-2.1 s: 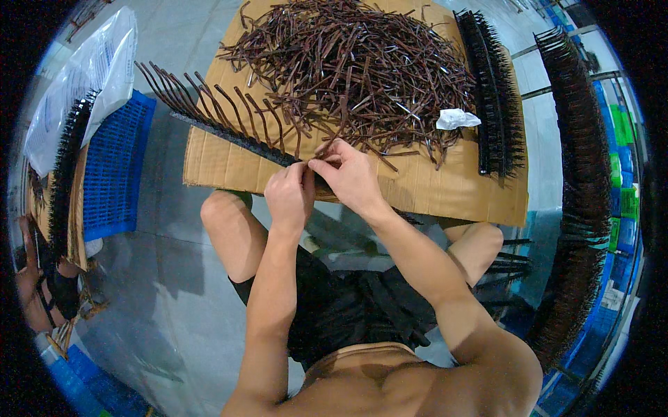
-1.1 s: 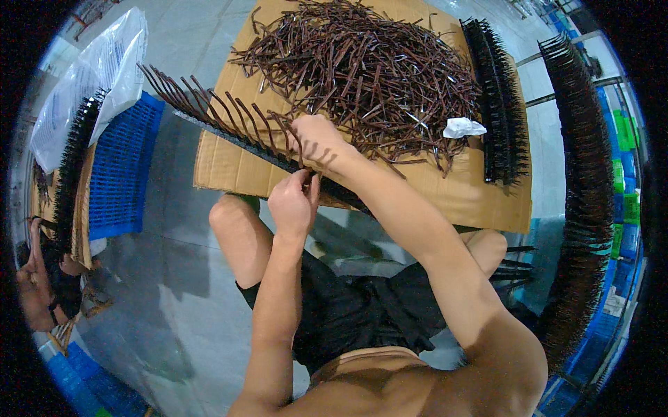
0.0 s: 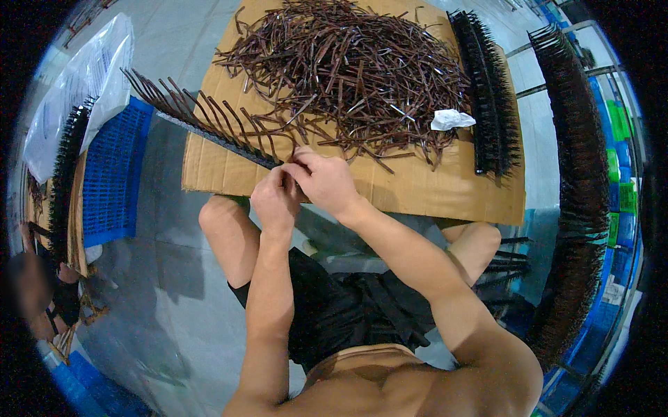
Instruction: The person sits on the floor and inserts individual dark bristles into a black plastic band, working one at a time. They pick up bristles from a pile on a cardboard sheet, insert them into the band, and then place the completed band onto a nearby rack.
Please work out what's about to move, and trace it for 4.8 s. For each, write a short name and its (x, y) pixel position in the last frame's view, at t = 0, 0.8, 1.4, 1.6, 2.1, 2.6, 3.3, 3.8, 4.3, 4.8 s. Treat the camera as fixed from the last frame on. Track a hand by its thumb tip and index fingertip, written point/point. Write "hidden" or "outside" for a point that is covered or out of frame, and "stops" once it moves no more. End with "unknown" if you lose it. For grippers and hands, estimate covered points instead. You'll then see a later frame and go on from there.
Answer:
black plastic comb-like band: (266, 161) (266, 160) (268, 160) (264, 159) (260, 156) (260, 157) (259, 155) (258, 157) (253, 153) (254, 152)
curved dark brown bristle: hidden (301, 113) (327, 146) (313, 155) (289, 142) hidden hidden hidden hidden hidden
curved dark brown bristle: hidden hidden hidden hidden hidden (324, 152) (291, 147) hidden hidden hidden
curved dark brown bristle: hidden hidden hidden hidden hidden hidden hidden (321, 156) (295, 148) hidden
left hand: (291, 173)/(288, 173) (291, 171)/(289, 173) (302, 178)/(300, 174) (301, 178)/(298, 173) (304, 175)/(297, 172) (302, 177)/(298, 173) (307, 177)/(300, 173) (306, 178)/(304, 176) (300, 176)/(294, 176) (311, 175)/(301, 173)
right hand: (289, 164)/(296, 160) (309, 118)/(300, 110) (311, 164)/(311, 160) (305, 172)/(306, 167) (349, 106)/(339, 100) (310, 164)/(315, 159) (349, 102)/(349, 91) (317, 171)/(311, 165) (367, 114)/(359, 108) (347, 118)/(350, 114)

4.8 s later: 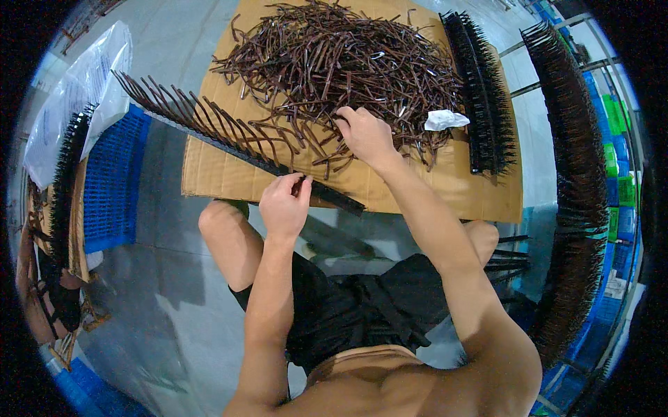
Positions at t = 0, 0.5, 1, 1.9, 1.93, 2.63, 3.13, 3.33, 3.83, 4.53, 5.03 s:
black plastic comb-like band: (250, 157) (248, 157) (247, 156) (243, 156) (243, 156) (241, 153) (237, 152) (233, 150) stops
curved dark brown bristle: hidden hidden (325, 155) (296, 151) (296, 151) hidden hidden hidden hidden hidden hidden
curved dark brown bristle: hidden hidden hidden hidden hidden (331, 155) (303, 158) (289, 154) hidden hidden hidden
right hand: (341, 122)/(344, 118) (347, 123)/(360, 134) (309, 172)/(312, 170) (366, 122)/(362, 117) (368, 124)/(364, 119) (311, 168)/(317, 164) (301, 182)/(305, 170) (333, 123)/(317, 115) (332, 154)/(327, 152) (334, 160)/(331, 152) (319, 165)/(318, 160)

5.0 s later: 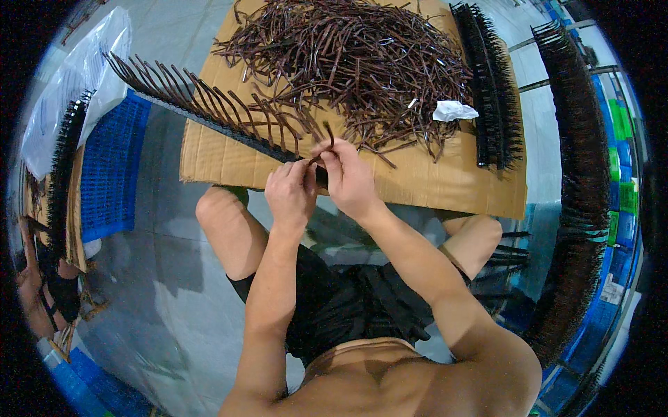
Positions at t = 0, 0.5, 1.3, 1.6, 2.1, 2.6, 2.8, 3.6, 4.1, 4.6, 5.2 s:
curved dark brown bristle: (328, 144) (296, 138) hidden hidden hidden hidden hidden hidden hidden hidden hidden
curved dark brown bristle: hidden hidden (330, 140) (307, 140) (307, 140) hidden hidden hidden hidden hidden hidden
curved dark brown bristle: hidden hidden hidden hidden (340, 149) (343, 152) (316, 148) hidden hidden hidden hidden
curved dark brown bristle: hidden hidden hidden hidden hidden hidden hidden hidden (349, 152) (325, 156) hidden
left hand: (310, 167)/(308, 165) (297, 166)/(290, 166) (310, 169)/(306, 165) (300, 168)/(297, 170) (318, 173)/(313, 169) (317, 172)/(315, 167) (317, 176)/(312, 168) (332, 178)/(322, 177) (329, 176)/(324, 177) (328, 178)/(322, 177) (345, 184)/(335, 185)
right hand: (324, 152)/(323, 146) (335, 103)/(345, 99) (312, 157)/(318, 154) (321, 140)/(322, 129) (333, 155)/(332, 155) (326, 168)/(328, 162) (323, 173)/(320, 163) (339, 113)/(344, 117) (338, 161)/(342, 156) (332, 176)/(329, 162) (346, 152)/(356, 138)

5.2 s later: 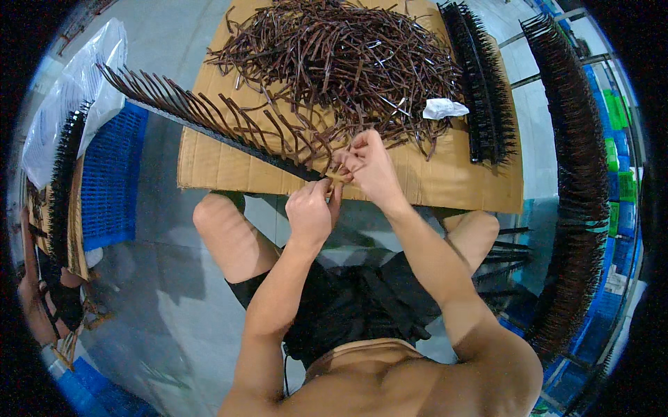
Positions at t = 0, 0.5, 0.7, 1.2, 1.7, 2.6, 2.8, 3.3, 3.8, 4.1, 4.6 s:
black plastic comb-like band: (222, 140) (214, 134) (242, 146) (497, 284) (476, 349) (515, 357) (515, 353) (528, 349) hidden hidden hidden
left hand: (339, 185)/(329, 186) (323, 172)/(316, 171) (361, 182)/(349, 185) (335, 227)/(350, 206) (426, 336)/(434, 337) (442, 335)/(446, 326) (427, 271)/(426, 264) (414, 252)/(413, 249) (382, 261)/(377, 263) (373, 255)/(373, 258) (378, 237)/(380, 230)
right hand: (339, 153)/(348, 139) (354, 173)/(354, 158) (293, 184)/(290, 172) (511, 292)/(509, 277) (507, 360)/(505, 351) (487, 370)/(485, 364) (493, 363)/(490, 359) (512, 356)/(508, 354) (493, 256)/(493, 254) (469, 151)/(478, 153) (509, 109)/(498, 114)

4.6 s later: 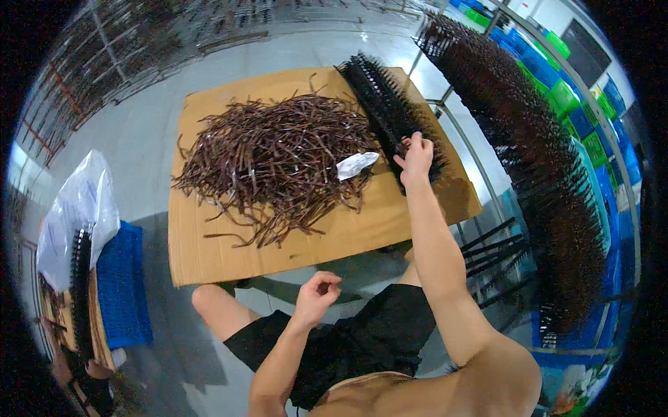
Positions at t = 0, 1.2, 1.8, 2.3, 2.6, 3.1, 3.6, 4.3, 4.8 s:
black plastic comb-like band: (384, 117) (286, 255) (286, 255) (289, 250) (299, 249) (292, 247) (297, 241) stops
curved dark brown bristle: hidden hidden hidden hidden hidden (237, 205) (215, 224) (200, 230) (198, 230)
left hand: (338, 289)/(337, 282) (248, 297)/(243, 287) (181, 281)/(173, 272) (198, 256)/(196, 255) (212, 255)/(209, 257) (213, 249)/(212, 253) (215, 248)/(216, 251) (217, 249)/(216, 252) (227, 252)/(223, 251)
right hand: (417, 131)/(411, 141) (399, 215)/(392, 205) (322, 225)/(326, 216) (314, 221)/(318, 220) (343, 188)/(340, 185) (233, 214)/(239, 214) (208, 237)/(210, 234) (204, 248)/(207, 241) (220, 236)/(222, 233)

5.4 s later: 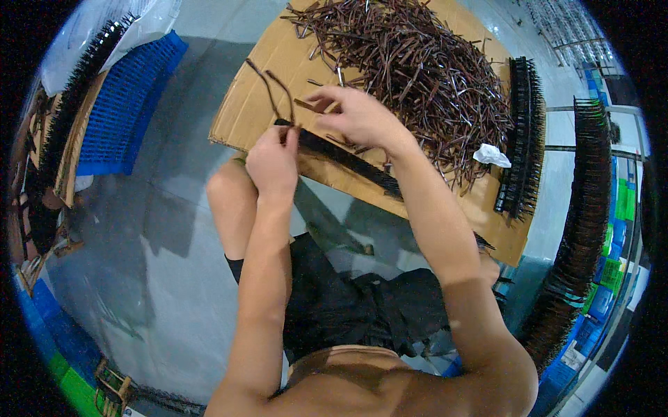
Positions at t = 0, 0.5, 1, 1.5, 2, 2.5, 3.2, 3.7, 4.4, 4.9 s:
black plastic comb-like band: (374, 174) (367, 172) (370, 168) (371, 169) (369, 171) (366, 168) (371, 166) (368, 170) (365, 169) (359, 162)
curved dark brown bristle: (266, 85) (254, 86) (255, 83) (247, 87) (250, 78) (253, 75) (251, 75) (254, 75) (247, 75) (242, 66)
curved dark brown bristle: (287, 93) (275, 92) (275, 88) (264, 92) (268, 86) (271, 80) (269, 81) (272, 81) (265, 80) (260, 70)
curved dark brown bristle: hidden (319, 88) (320, 99) (319, 100) (290, 90) (294, 86) (293, 86) (293, 85) (287, 85) (281, 75)
curved dark brown bristle: hidden hidden hidden hidden hidden (346, 99) (336, 98) (308, 90) (302, 89) (297, 78)
curved dark brown bristle: hidden hidden hidden hidden hidden (351, 95) (344, 93) (333, 88) (314, 100) (309, 89)
left hand: (290, 128)/(286, 130) (298, 132)/(290, 129) (296, 131)/(292, 133) (294, 132)/(290, 130) (290, 128)/(287, 134) (306, 132)/(299, 129) (309, 131)/(302, 136) (312, 139)/(305, 136) (312, 138)/(305, 139) (322, 137)/(316, 135)
right hand: (316, 119)/(310, 103) (315, 92)/(312, 93) (304, 117)/(309, 110) (302, 120)/(306, 112) (357, 119)/(367, 108) (335, 111)/(334, 111) (318, 116)/(325, 114) (317, 118)/(319, 112) (323, 124)/(321, 114) (352, 88)/(351, 82)

